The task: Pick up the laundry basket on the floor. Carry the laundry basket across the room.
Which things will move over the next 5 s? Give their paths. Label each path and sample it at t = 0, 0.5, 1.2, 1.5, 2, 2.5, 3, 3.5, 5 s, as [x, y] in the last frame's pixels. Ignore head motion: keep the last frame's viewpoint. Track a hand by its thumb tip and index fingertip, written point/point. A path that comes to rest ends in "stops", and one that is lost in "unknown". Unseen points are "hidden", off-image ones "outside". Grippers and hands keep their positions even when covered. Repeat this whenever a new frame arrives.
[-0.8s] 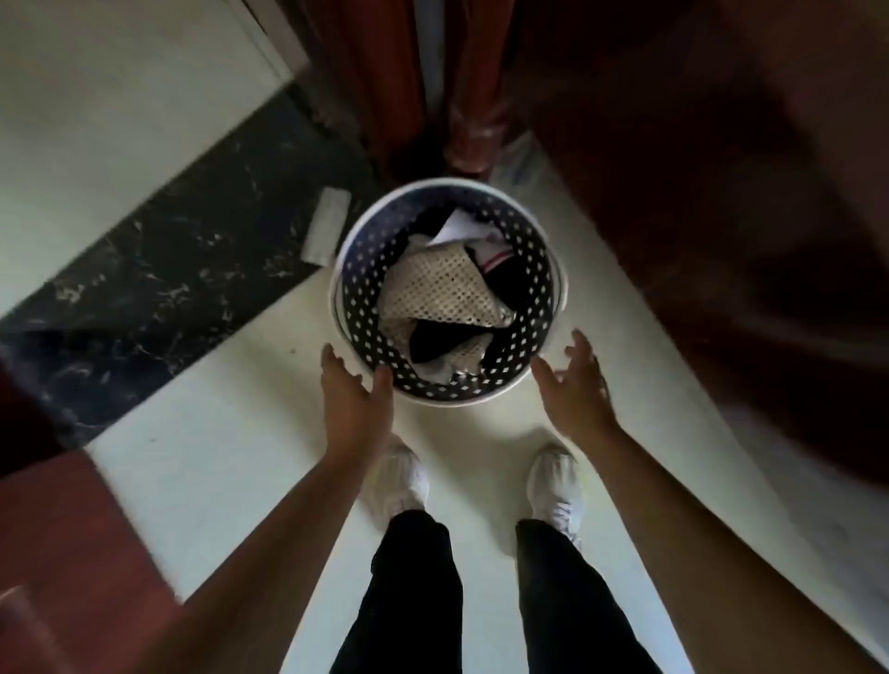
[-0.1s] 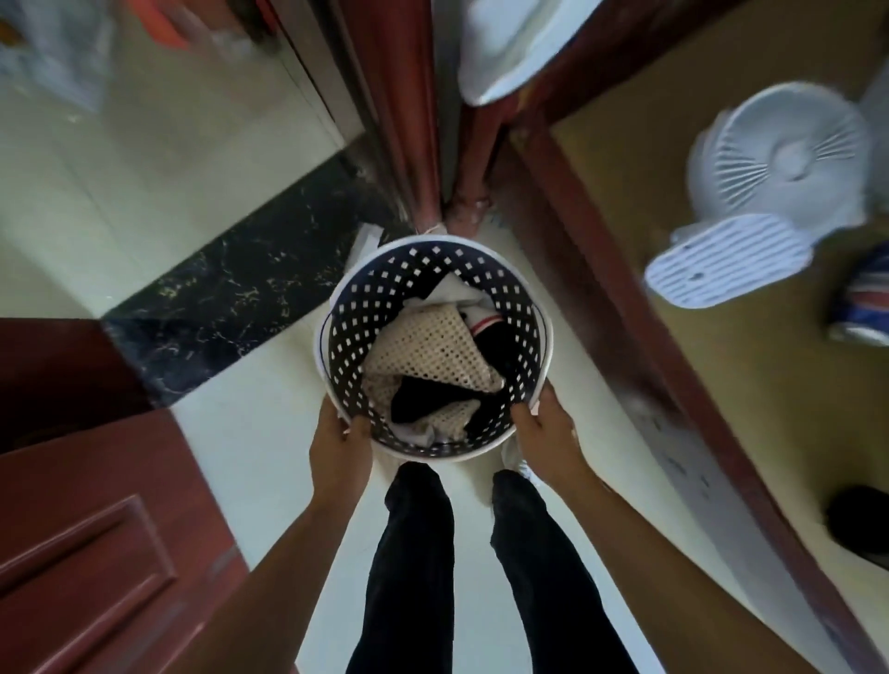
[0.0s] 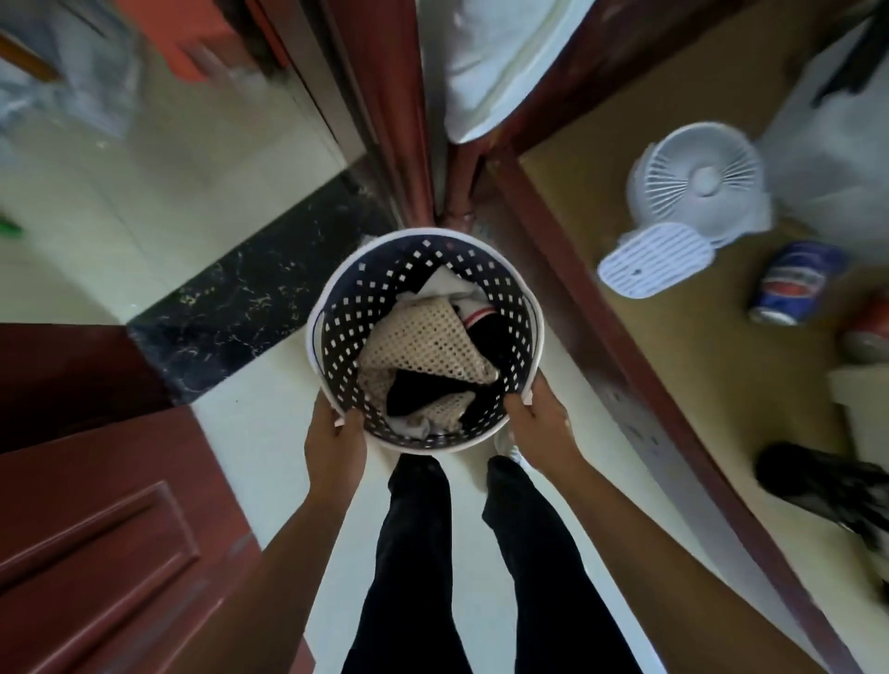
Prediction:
perforated laundry basket with clothes: [425, 341] [546, 462] hidden hidden hidden hidden hidden hidden hidden
left hand: [357, 415]/[348, 381] [256, 632]/[273, 486] unknown
right hand: [510, 398]/[512, 363] outside/[793, 601] unknown

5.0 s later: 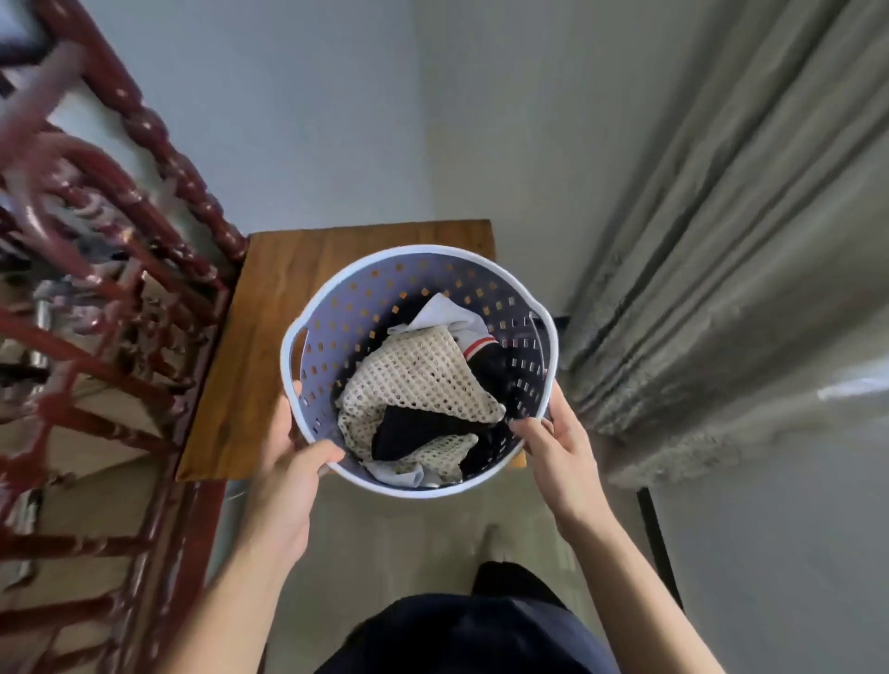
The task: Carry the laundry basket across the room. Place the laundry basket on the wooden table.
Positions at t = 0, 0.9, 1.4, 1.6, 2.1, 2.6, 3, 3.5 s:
perforated laundry basket with clothes: [420, 371] [291, 278] [299, 271] [297, 267] [284, 259] [265, 216] [247, 203] [248, 200]
left hand: [339, 450]/[323, 381] [238, 331]/[239, 300] [238, 310]/[213, 282] [232, 291]/[214, 265] [289, 332]/[281, 336] [247, 273]/[243, 281] [230, 257]/[224, 261] [246, 264]/[220, 247]
right hand: [518, 432]/[505, 377] [345, 302]/[351, 275] [337, 297]/[368, 290] [332, 300]/[376, 266] [315, 312]/[345, 293] [296, 248]/[312, 235] [273, 231]/[292, 222] [300, 247]/[297, 217]

